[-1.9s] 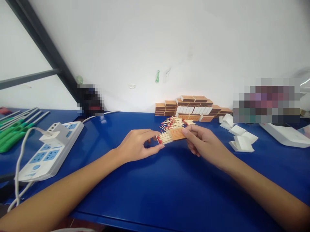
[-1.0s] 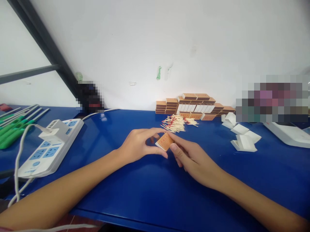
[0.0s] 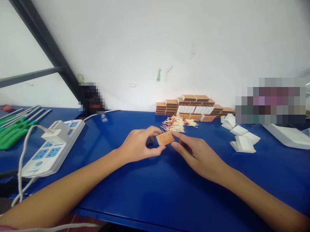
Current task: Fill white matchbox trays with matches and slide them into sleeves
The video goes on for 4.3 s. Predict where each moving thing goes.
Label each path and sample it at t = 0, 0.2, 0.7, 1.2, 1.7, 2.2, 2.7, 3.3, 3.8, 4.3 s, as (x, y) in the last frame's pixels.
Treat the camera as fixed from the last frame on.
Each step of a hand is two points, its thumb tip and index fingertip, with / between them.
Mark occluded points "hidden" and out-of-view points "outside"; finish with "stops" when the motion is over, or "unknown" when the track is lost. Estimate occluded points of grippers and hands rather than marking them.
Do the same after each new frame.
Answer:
brown matchbox sleeve: (166, 139) (157, 118) (163, 101) stops
white matchbox tray: (230, 120) (230, 120) (230, 120) (230, 120) (230, 120) (230, 119) (202, 124) (170, 152) (168, 147) (167, 146)
left hand: (162, 148)/(162, 134) (156, 125)/(155, 117) (158, 104)/(158, 101) (163, 104)/(167, 103) (165, 105)/(168, 103) (155, 136)/(157, 132) (161, 146)/(162, 137) (166, 159)/(165, 150) (164, 152)/(166, 143) (164, 151)/(166, 142)
right hand: (173, 144)/(168, 136) (181, 136)/(178, 135) (181, 137)/(180, 141) (181, 139)/(179, 141) (185, 136)/(184, 140) (227, 120)/(238, 117) (201, 132)/(203, 127) (183, 141)/(182, 138) (194, 125)/(195, 125) (194, 125)/(196, 128)

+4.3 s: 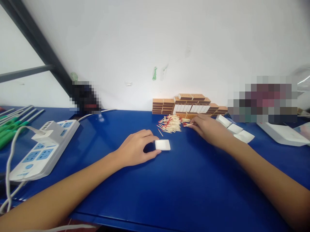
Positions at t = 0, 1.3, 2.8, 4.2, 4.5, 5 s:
white matchbox tray: (163, 145) (163, 147) (163, 147) (165, 152) stops
small bunch of red-tipped matches: (186, 124) (164, 147) (163, 149) (165, 153) stops
left hand: (159, 151)/(161, 142) (162, 153)/(162, 144) (161, 153)/(161, 145) (164, 158)/(164, 150) stops
right hand: (190, 124)/(192, 126) (166, 146)/(169, 147) (171, 150)/(169, 153) (167, 152)/(166, 153) (168, 152)/(168, 153) (176, 144)/(175, 145)

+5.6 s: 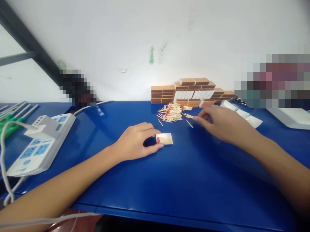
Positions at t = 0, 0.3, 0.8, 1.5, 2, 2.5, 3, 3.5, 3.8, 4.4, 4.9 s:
small bunch of red-tipped matches: (189, 117) (187, 117) (186, 118) (188, 120) (187, 121) (169, 130) (163, 141) stops
right hand: (193, 118)/(201, 123) (188, 122)/(192, 125) (187, 117)/(191, 120) (191, 119)/(193, 123) (192, 120)/(194, 124) (176, 128)/(178, 132) (165, 140)/(169, 141) (171, 139)/(172, 141) (172, 139)/(173, 142) (169, 142)/(170, 142) (169, 142)/(170, 143)

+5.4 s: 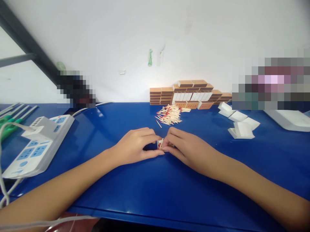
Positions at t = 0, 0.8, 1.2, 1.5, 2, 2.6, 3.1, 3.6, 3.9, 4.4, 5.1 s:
small bunch of red-tipped matches: hidden hidden hidden (184, 110) (184, 111) (164, 142) (163, 147) (164, 146) (165, 146) (164, 146) hidden
left hand: (163, 153)/(160, 145) (163, 153)/(162, 142) (162, 149)/(161, 138) (160, 149)/(160, 139) (161, 149)/(164, 138) (161, 150)/(160, 141) (162, 153)/(161, 143) stops
right hand: (165, 146)/(166, 150) (174, 133)/(175, 136) (182, 119)/(183, 120) (188, 112)/(188, 111) (186, 112)/(188, 114) (168, 140)/(167, 141) (163, 146)/(167, 147) (167, 144)/(167, 146) (168, 143)/(167, 147) (178, 125)/(179, 124) (178, 123)/(180, 124)

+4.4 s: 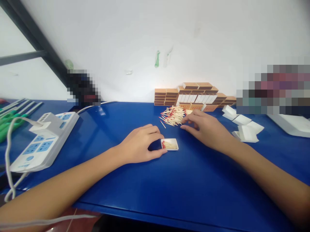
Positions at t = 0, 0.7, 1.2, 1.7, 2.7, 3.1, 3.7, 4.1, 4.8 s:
small bunch of red-tipped matches: hidden (181, 122) (183, 125) (183, 126) (169, 144) (169, 144) (170, 146) (170, 145) (168, 142)
right hand: (183, 125)/(183, 125) (182, 124)/(185, 124) (186, 125)/(190, 127) (185, 125)/(189, 128) (171, 143)/(173, 144) (174, 142)/(174, 144) (172, 144)/(172, 145) (174, 141)/(171, 143) (184, 126)/(187, 128)

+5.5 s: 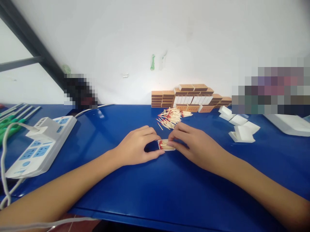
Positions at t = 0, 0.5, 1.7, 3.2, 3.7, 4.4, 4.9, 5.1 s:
few red-tipped matches: hidden hidden (186, 120) (166, 144) (167, 145) hidden hidden hidden
few red-tipped matches: hidden hidden hidden hidden (186, 114) (185, 114) (180, 117) (163, 137)
left hand: (164, 152)/(162, 144) (166, 154)/(164, 147) (163, 150)/(162, 142) (164, 152)/(162, 143) (164, 152)/(163, 144) (161, 150)/(162, 140) stops
right hand: (170, 142)/(170, 144) (166, 150)/(166, 154) (185, 120)/(190, 124) (171, 138)/(172, 140) (197, 115)/(198, 117) (188, 116)/(189, 116) (183, 118)/(186, 121) (170, 136)/(172, 139)

